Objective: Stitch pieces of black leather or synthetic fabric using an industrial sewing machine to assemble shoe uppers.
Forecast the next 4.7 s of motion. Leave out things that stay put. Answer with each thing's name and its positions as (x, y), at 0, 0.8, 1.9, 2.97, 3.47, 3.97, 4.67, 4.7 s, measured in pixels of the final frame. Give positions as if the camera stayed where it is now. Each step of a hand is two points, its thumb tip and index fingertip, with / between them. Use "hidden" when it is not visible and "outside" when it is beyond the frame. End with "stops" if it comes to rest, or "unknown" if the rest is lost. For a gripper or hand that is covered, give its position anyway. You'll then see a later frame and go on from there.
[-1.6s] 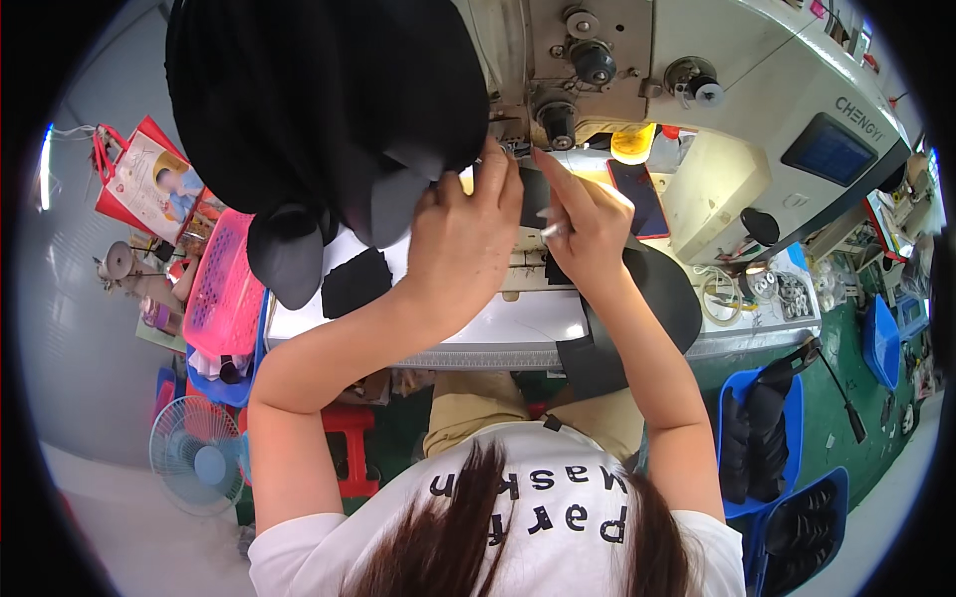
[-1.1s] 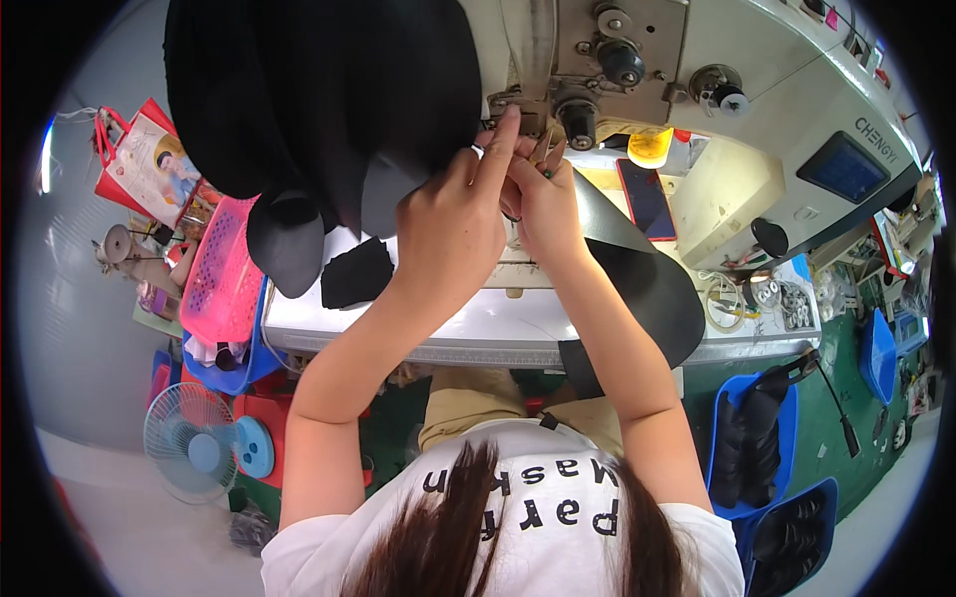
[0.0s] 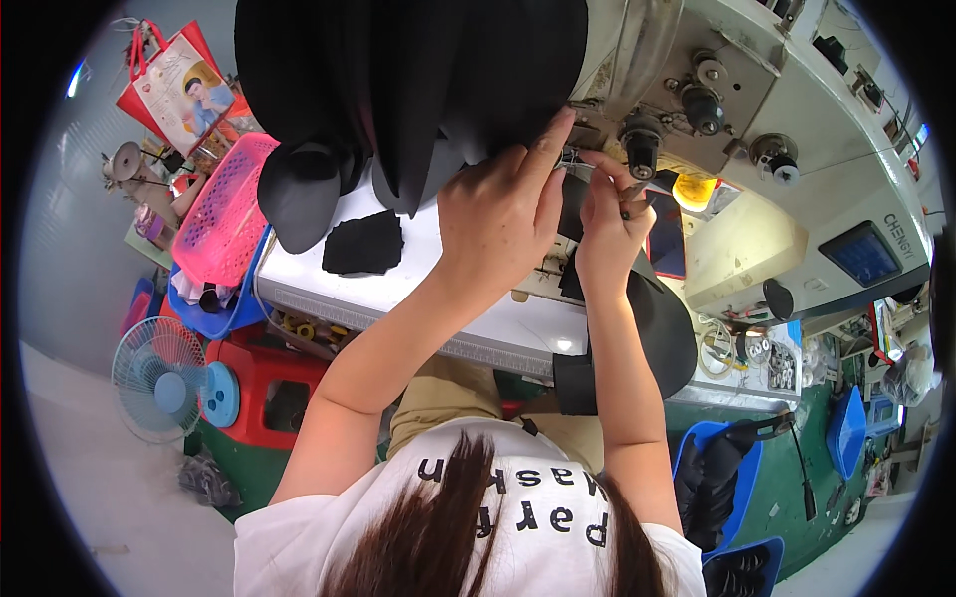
metal thread snips: (630, 200) (673, 217) (587, 297) (633, 221) (617, 209) (608, 197) (614, 203) (615, 203)
left hand: (545, 170)/(566, 118) (546, 159)/(570, 120) (523, 288)/(532, 281) (543, 202)/(543, 194) (550, 208)/(553, 201) (541, 176)/(539, 172) (544, 160)/(542, 156) (546, 160)/(544, 156)
right hand: (594, 172)/(579, 158) (635, 185)/(627, 172) (575, 308)/(603, 298) (594, 211)/(583, 200) (579, 192)/(577, 201) (574, 185)/(570, 193) (576, 186)/(571, 185) (576, 186)/(571, 185)

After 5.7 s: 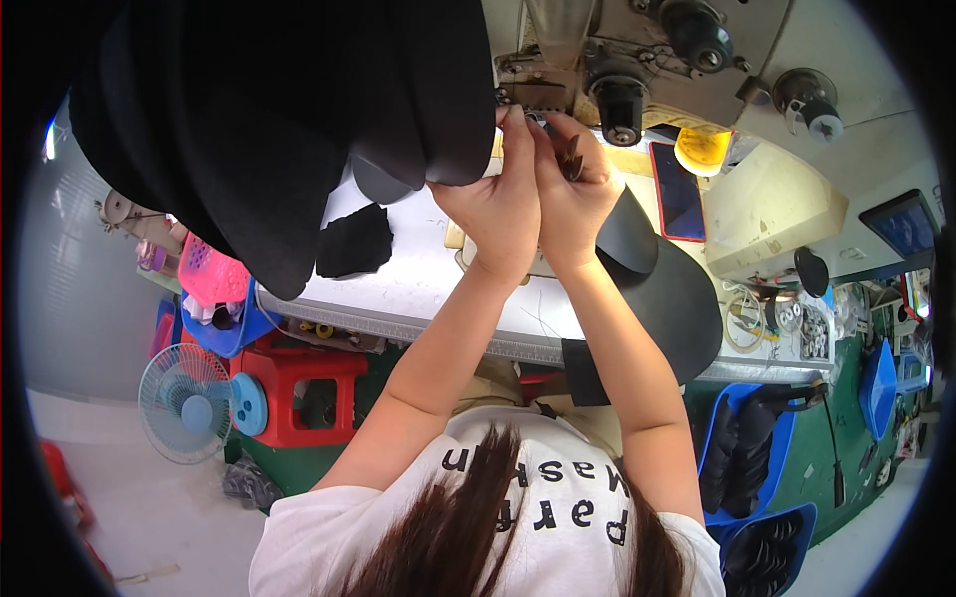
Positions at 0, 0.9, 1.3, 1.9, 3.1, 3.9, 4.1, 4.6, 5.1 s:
metal thread snips: (569, 158) (618, 186) (608, 183) (607, 182) (603, 170) (585, 170) (593, 175) stops
left hand: (517, 113)/(517, 115) (574, 189)/(602, 164) (553, 166)/(551, 153) (544, 129)/(538, 127) (545, 126)/(539, 121) (541, 129)/(538, 121) (535, 133)/(532, 129) (538, 137)/(535, 134) (539, 155)/(538, 143)
right hand: (532, 134)/(539, 126) (577, 172)/(572, 162) (565, 164)/(562, 159) (574, 165)/(572, 149) (577, 149)/(577, 132) (567, 152)/(568, 130) (574, 143)/(575, 133) (570, 155)/(569, 131) (557, 155)/(559, 141)

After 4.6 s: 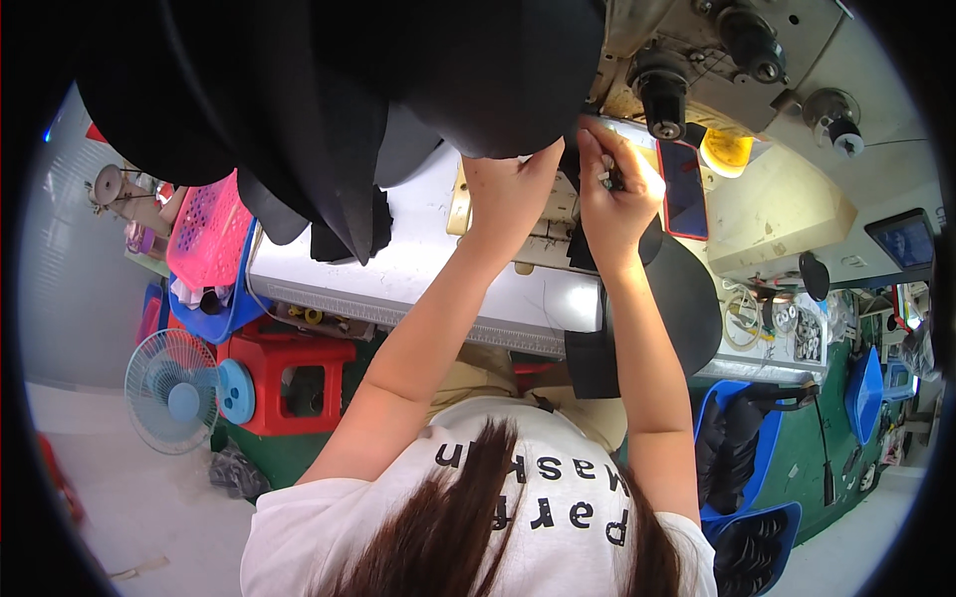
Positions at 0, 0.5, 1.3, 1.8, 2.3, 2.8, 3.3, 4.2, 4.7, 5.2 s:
metal thread snips: (609, 173) (611, 169) (613, 173) (614, 177) (620, 175) (613, 173) (635, 187) (621, 228) stops
left hand: (555, 126)/(552, 122) (555, 144)/(556, 132) (560, 109)/(551, 111) (557, 109)/(547, 113) (562, 109)/(556, 107) (548, 136)/(548, 118) (583, 162)/(589, 149) (559, 134)/(559, 130) stops
right hand: (586, 146)/(588, 122) (573, 145)/(577, 131) (590, 154)/(597, 142) (591, 144)/(595, 140) (593, 141)/(598, 135) (589, 135)/(591, 123) (596, 164)/(597, 157) (628, 217)/(590, 166) (626, 221)/(589, 167) (616, 216)/(590, 169)

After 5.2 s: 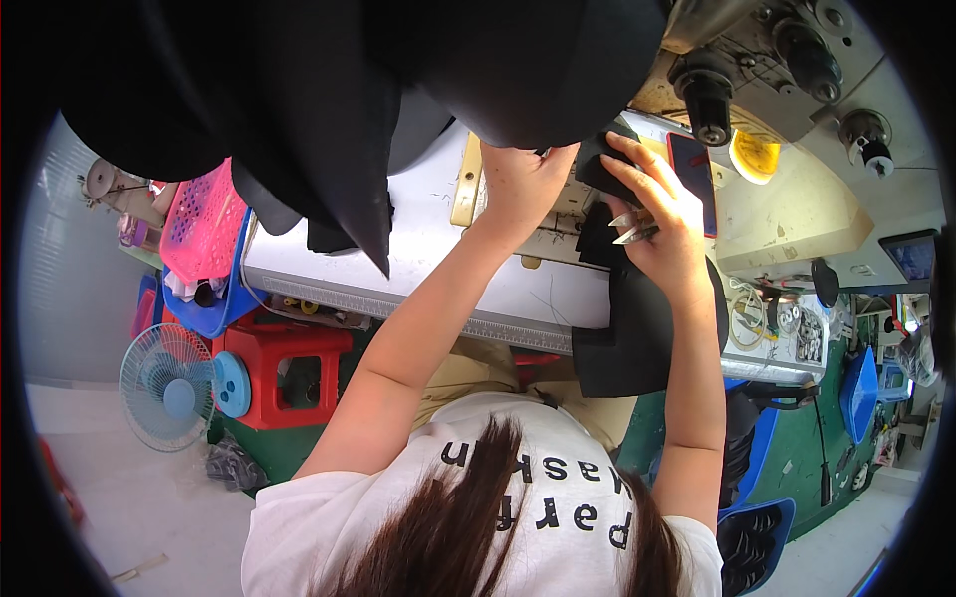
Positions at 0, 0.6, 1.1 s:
metal thread snips: (632, 227) (640, 224) (611, 165)
right hand: (629, 211)/(606, 163) (596, 208)/(611, 160) (607, 161)/(599, 114)

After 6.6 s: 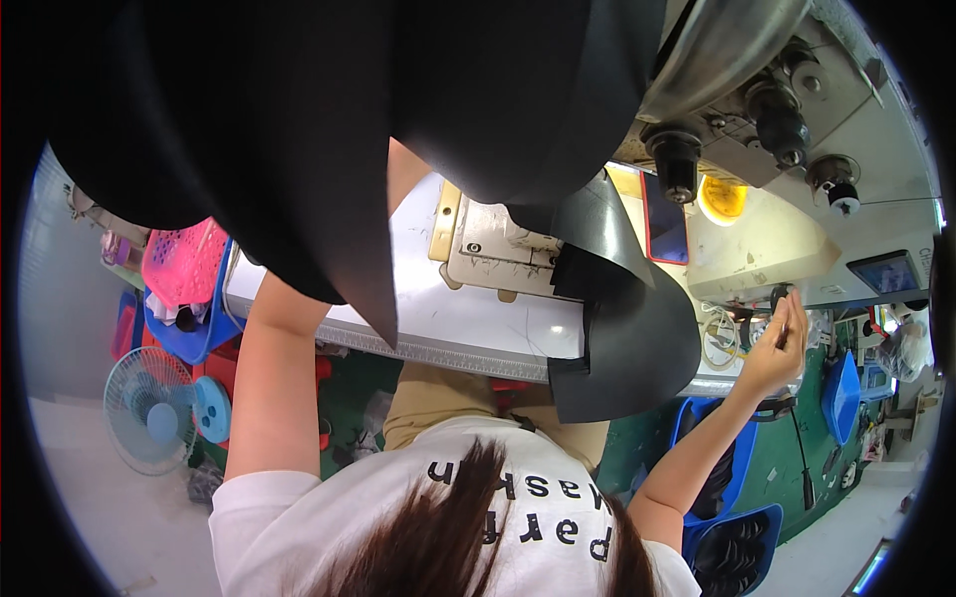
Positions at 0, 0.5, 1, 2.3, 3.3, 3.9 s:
metal thread snips: (783, 331) (606, 215) hidden hidden (575, 285) (584, 261)
curved black leather piece: hidden hidden (526, 217) (530, 214) (557, 213) (548, 208)
right hand: (779, 293)/(783, 284) (595, 228)/(615, 196) (568, 196)/(582, 189) (561, 185)/(583, 185) (585, 257)/(571, 228) (587, 236)/(569, 204)

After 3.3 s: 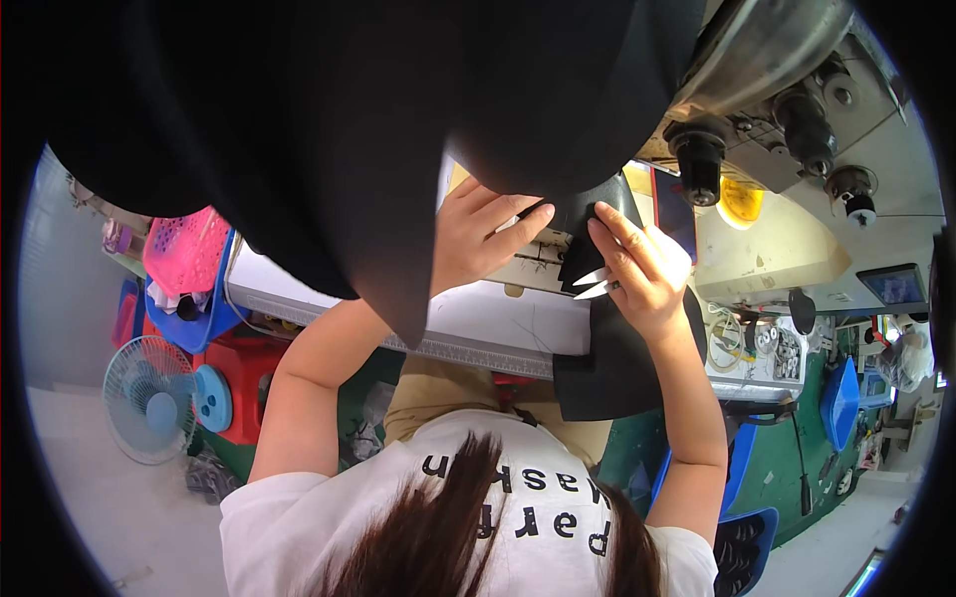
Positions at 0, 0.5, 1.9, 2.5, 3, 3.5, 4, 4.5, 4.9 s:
metal thread snips: (597, 282) (608, 259) (625, 271) (605, 269) (615, 265) (626, 272) (659, 304) (743, 284) (678, 224)
curved black leather piece: (621, 355) (621, 355) (621, 355) (621, 355) (621, 355) (621, 355) (626, 334) (685, 337) (626, 287)
left hand: (527, 217)/(546, 212) (530, 197)/(555, 191) (418, 111)/(422, 96) unknown
right hand: (609, 256)/(598, 225) (612, 235)/(599, 201) (623, 267)/(627, 252) (619, 269)/(622, 257) (620, 266)/(629, 246) (622, 268)/(629, 260) (664, 304)/(664, 286) (722, 272)/(735, 268) (653, 221)/(656, 221)

